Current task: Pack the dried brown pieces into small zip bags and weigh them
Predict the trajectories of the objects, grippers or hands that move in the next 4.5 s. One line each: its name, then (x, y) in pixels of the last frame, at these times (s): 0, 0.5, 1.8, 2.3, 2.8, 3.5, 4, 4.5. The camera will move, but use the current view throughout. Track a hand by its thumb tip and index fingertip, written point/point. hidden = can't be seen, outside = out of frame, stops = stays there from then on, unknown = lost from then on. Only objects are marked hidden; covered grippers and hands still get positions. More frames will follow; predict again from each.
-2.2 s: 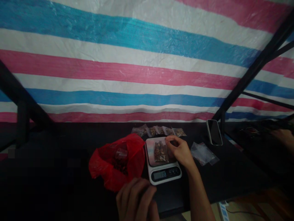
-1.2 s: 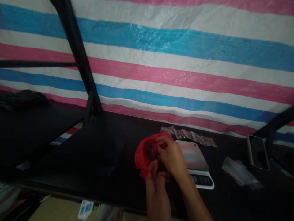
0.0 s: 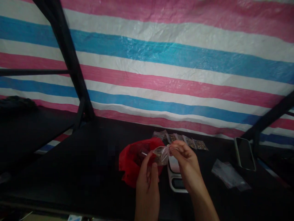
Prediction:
small zip bag of dried brown pieces: (161, 155) (186, 160) (183, 161) (184, 159) (185, 158) (152, 164) (147, 165) (144, 162)
left hand: (153, 161)/(151, 153) (162, 164)/(160, 158) unknown
right hand: (171, 146)/(173, 143) (196, 149)/(192, 147) (175, 143)/(170, 141) (190, 148)/(185, 145) (191, 145)/(187, 146) (150, 153)/(146, 151) (146, 156)/(143, 156) (148, 153)/(147, 149)

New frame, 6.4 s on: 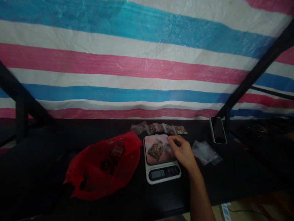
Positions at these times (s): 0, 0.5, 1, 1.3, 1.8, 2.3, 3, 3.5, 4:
small zip bag of dried brown pieces: (158, 149) (122, 181) (98, 190) (83, 196) (77, 192) (72, 190) (107, 175) (106, 174) (110, 173)
small clear plastic scoop cup: (118, 149) (118, 149) (120, 151) (121, 151) (115, 157) (111, 161) (110, 164) (118, 147) hidden
right hand: (168, 137)/(166, 140) (120, 183)/(120, 188) (117, 152)/(115, 150) (119, 155)/(114, 151) (115, 163)/(103, 161) (105, 169)/(99, 162) (110, 171)/(100, 162) (116, 159)/(107, 150) (119, 165)/(117, 169)

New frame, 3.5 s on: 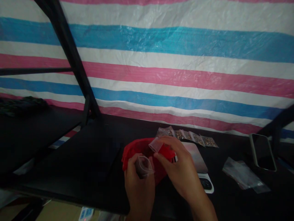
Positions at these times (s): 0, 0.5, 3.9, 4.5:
small zip bag of dried brown pieces: (144, 166) (153, 165) (189, 158) (156, 161)
left hand: (148, 160)/(140, 156) (161, 167)/(147, 153) unknown
right hand: (156, 155)/(152, 146) (163, 161)/(161, 163) (199, 144)/(195, 149) (158, 148)/(156, 146)

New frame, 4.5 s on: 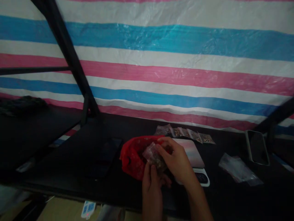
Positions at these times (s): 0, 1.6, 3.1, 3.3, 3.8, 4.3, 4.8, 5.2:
small zip bag of dried brown pieces: (155, 157) (152, 155) (185, 153) (185, 153) (186, 154) (188, 152) (154, 155) (145, 159)
left hand: (155, 161)/(155, 158) (147, 161)/(143, 148) unknown
right hand: (156, 145)/(154, 143) (154, 145)/(153, 141) (212, 141)/(205, 141) (210, 141)/(203, 141) (197, 142)/(192, 142) (194, 142)/(193, 138) (153, 143)/(151, 143) (146, 141)/(142, 143)

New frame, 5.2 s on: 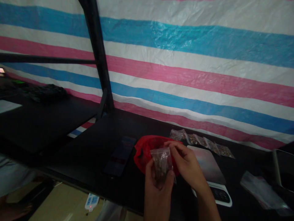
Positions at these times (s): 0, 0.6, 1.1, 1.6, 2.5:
small zip bag of dried brown pieces: (162, 164) (144, 166) (138, 165) (150, 163) (168, 164)
small clear plastic scoop cup: hidden hidden (158, 155) (167, 152) (183, 156)
left hand: (169, 167)/(158, 158) (148, 167)/(142, 161) (148, 165)/(145, 161) (153, 163)/(151, 156) (175, 165)/(170, 157)
right hand: (169, 146)/(162, 146) (163, 151)/(159, 150) (156, 154)/(156, 153) (171, 148)/(170, 149) (186, 162)/(188, 156)

